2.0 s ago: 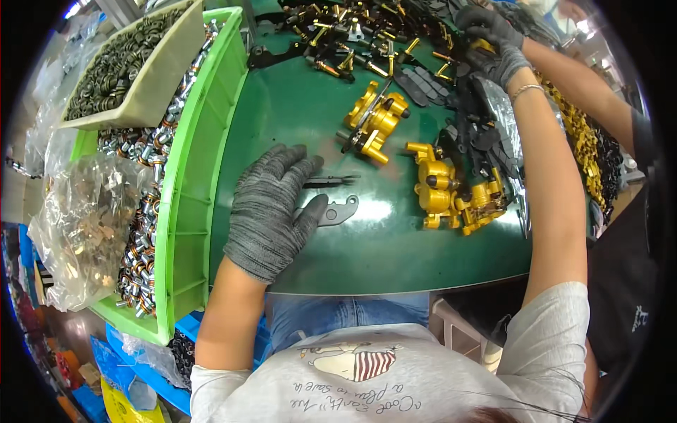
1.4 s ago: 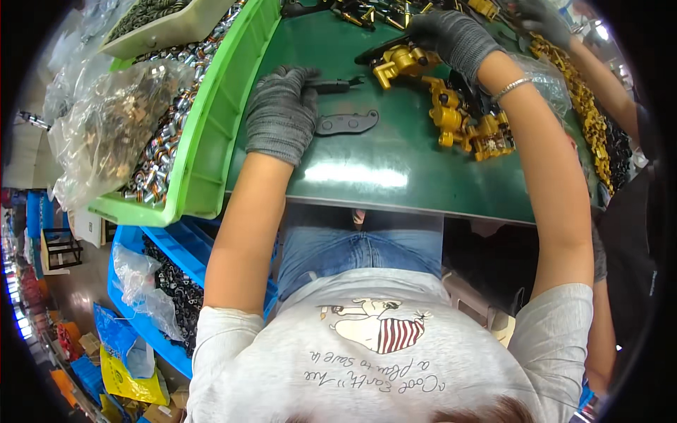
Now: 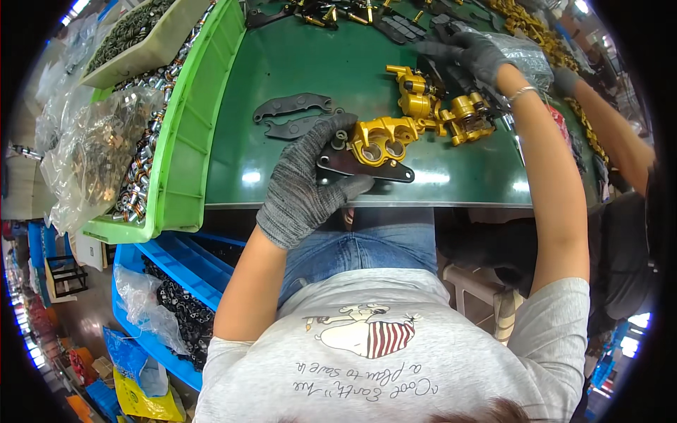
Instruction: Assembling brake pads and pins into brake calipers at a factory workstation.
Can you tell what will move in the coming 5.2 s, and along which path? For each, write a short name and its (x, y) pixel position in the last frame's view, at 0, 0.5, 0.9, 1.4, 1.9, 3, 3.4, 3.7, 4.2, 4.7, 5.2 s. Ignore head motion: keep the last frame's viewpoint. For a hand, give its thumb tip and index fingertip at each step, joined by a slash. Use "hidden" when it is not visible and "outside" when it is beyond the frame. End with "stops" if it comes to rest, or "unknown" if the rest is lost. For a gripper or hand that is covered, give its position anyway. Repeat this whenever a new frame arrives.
gold brake caliper with black bracket: (376, 148) (382, 143) (395, 142) (388, 142) (388, 142) (369, 150) (368, 148) (372, 155) (384, 158) (385, 154) (389, 155)
grey brake pad with grooved lining: hidden (404, 161) (397, 158) (393, 158) (389, 158) (446, 160) stops
small metal spring clip: hidden hidden hidden hidden hidden hidden hidden hidden (390, 172) (394, 162) (426, 175)
left hand: (372, 185)/(352, 124) (379, 184)/(362, 121) (388, 165)/(372, 123) (382, 164)/(369, 127) (386, 172)/(368, 126) (341, 136)/(334, 121) (333, 122)/(335, 115) (347, 144)/(338, 113) (370, 169)/(360, 121) (371, 160)/(373, 120) (370, 160)/(375, 121)
right hand: (449, 51)/(450, 40) (433, 159)/(428, 169) (418, 149)/(419, 161) (420, 145)/(418, 159) (412, 146)/(422, 171) (492, 149)/(496, 155) (523, 124)/(528, 117) (526, 114)/(529, 110) (410, 192)/(411, 171) (414, 177)/(419, 163) (434, 185)/(433, 160)

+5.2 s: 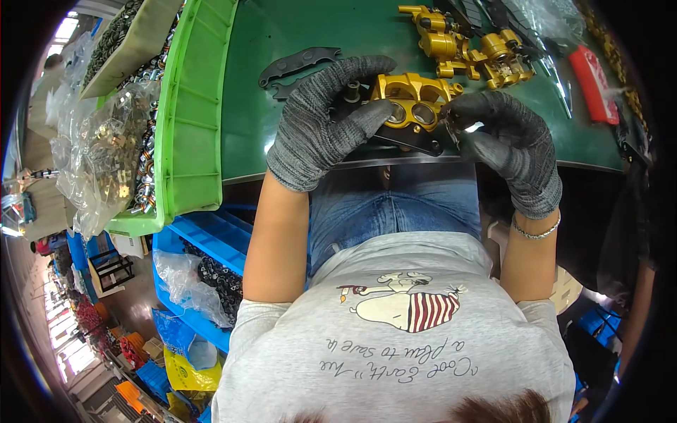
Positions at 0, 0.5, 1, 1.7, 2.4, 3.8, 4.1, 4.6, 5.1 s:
gold brake caliper with black bracket: (410, 106) (409, 107) (409, 107) (409, 107) (411, 119) (412, 99) (413, 98) (395, 91) (379, 87)
small metal spring clip: (457, 127) (450, 114) (436, 107) (437, 96) (432, 129) hidden hidden hidden hidden
left hand: (390, 113)/(389, 68) (413, 130)/(420, 88) (406, 129)/(412, 100) (393, 126)/(393, 104) (401, 137)/(395, 79) (403, 111)/(398, 69) (409, 103)/(401, 67) (386, 95)/(382, 60) (372, 90)/(369, 56)
right hand: (468, 139)/(464, 108) (459, 122)/(466, 68) (440, 116)/(449, 75) (452, 120)/(446, 82) (453, 148)/(454, 132) (423, 105)/(431, 99) (424, 104)/(435, 85) (423, 94)/(425, 83) (387, 84)/(405, 68)

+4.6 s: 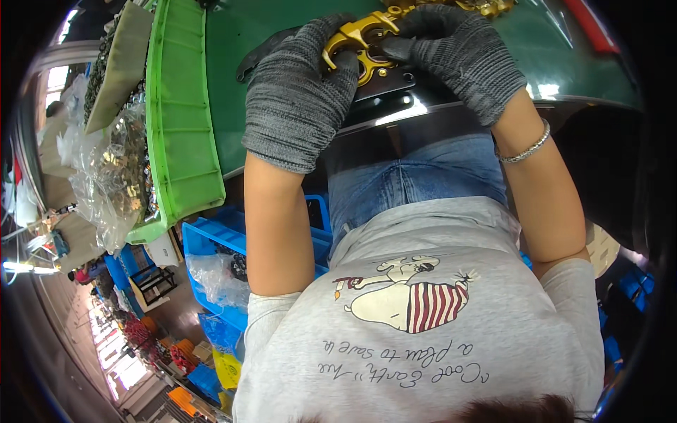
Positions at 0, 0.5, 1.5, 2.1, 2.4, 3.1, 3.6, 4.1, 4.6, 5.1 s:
gold brake caliper with black bracket: (365, 51) (347, 52) (348, 66) (346, 71) (347, 65) (362, 67) (360, 69) (347, 67) (349, 62) (360, 66)
grey brake pad with grooved lining: hidden hidden (457, 42) (461, 74) (391, 85) (386, 81) (383, 79) (377, 74) (381, 76) (364, 76)
left hand: (355, 56)/(343, 24) (342, 55)/(330, 23) (328, 76)/(324, 35) (354, 118)/(309, 47) (360, 115)/(316, 49) (345, 89)/(323, 58) (352, 98)/(316, 56) (356, 103)/(313, 55) (357, 96)/(316, 52) (354, 92)/(323, 57)
right hand: (396, 47)/(399, 36) (356, 45)/(376, 27) (478, 49)/(487, 28) (487, 66)/(479, 31) (415, 80)/(417, 67) (396, 83)/(401, 35) (396, 68)/(404, 35) (396, 54)/(400, 42) (396, 62)/(402, 61) (388, 64)/(392, 47)

